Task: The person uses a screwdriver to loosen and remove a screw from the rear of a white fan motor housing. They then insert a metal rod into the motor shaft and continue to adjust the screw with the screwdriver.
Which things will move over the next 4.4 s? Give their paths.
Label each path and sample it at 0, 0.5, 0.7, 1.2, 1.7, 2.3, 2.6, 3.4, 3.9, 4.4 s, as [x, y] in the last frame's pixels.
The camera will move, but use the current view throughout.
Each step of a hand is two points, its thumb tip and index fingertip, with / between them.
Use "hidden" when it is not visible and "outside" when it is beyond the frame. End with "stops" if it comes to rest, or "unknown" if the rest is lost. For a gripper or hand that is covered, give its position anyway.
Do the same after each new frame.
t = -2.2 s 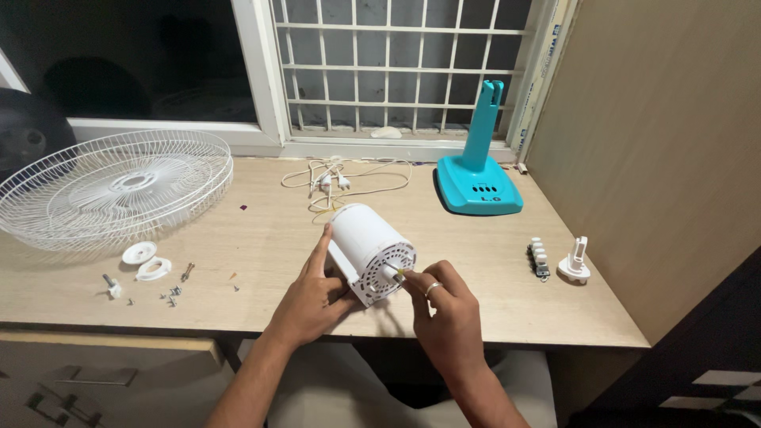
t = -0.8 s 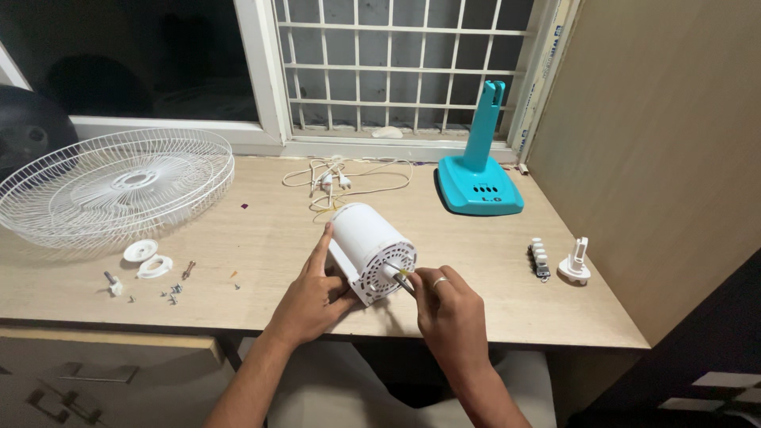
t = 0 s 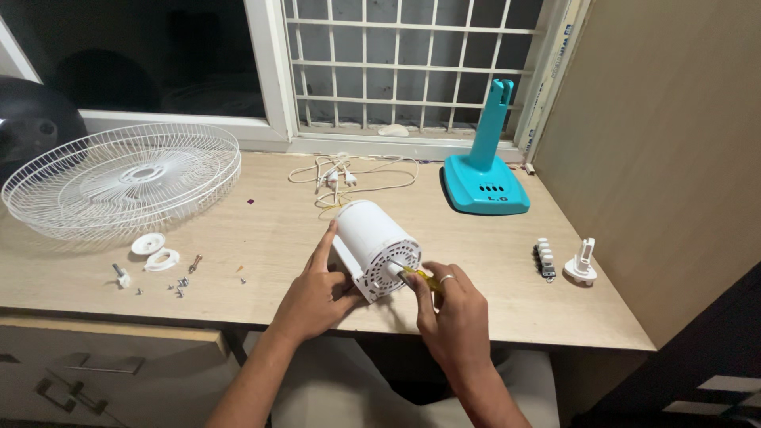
yellow-handled screwdriver: [417, 276] [408, 272] [405, 270] [419, 276] [418, 276] [416, 270] [408, 268] [412, 275] [412, 271] [434, 272]
left hand: [367, 301]/[352, 287] [367, 301]/[355, 285] [365, 300]/[355, 284] [360, 293]/[349, 289] [355, 291]/[348, 291] [356, 288]/[346, 282] stops
right hand: [412, 278]/[424, 268] [410, 280]/[412, 267] [413, 282]/[407, 268] [410, 278]/[426, 260] [419, 279]/[421, 266] [417, 277]/[430, 268] [420, 282]/[416, 265] [412, 286]/[420, 263] [416, 291]/[423, 261] [440, 286]/[451, 256]

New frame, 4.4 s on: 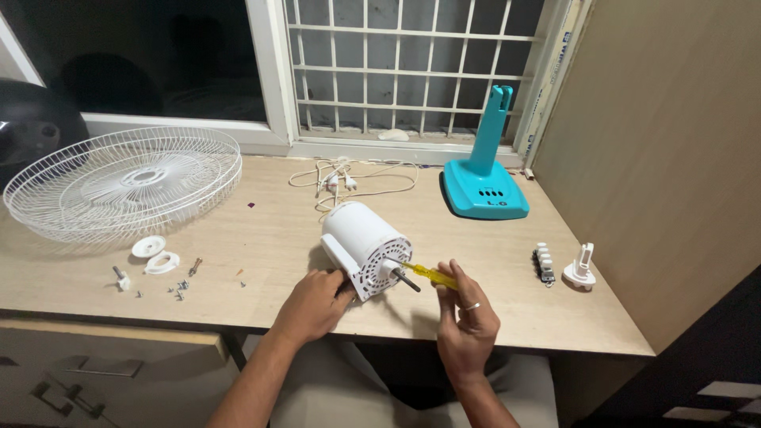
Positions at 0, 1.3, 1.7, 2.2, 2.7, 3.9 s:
yellow-handled screwdriver: [433, 276] [422, 274] [409, 268] [409, 269] [433, 264] [398, 260]
right hand: [439, 290]/[451, 259] [412, 283]/[428, 259] [414, 277]/[416, 264] [417, 269]/[418, 268] [436, 274]/[430, 255] [385, 261]/[393, 255]

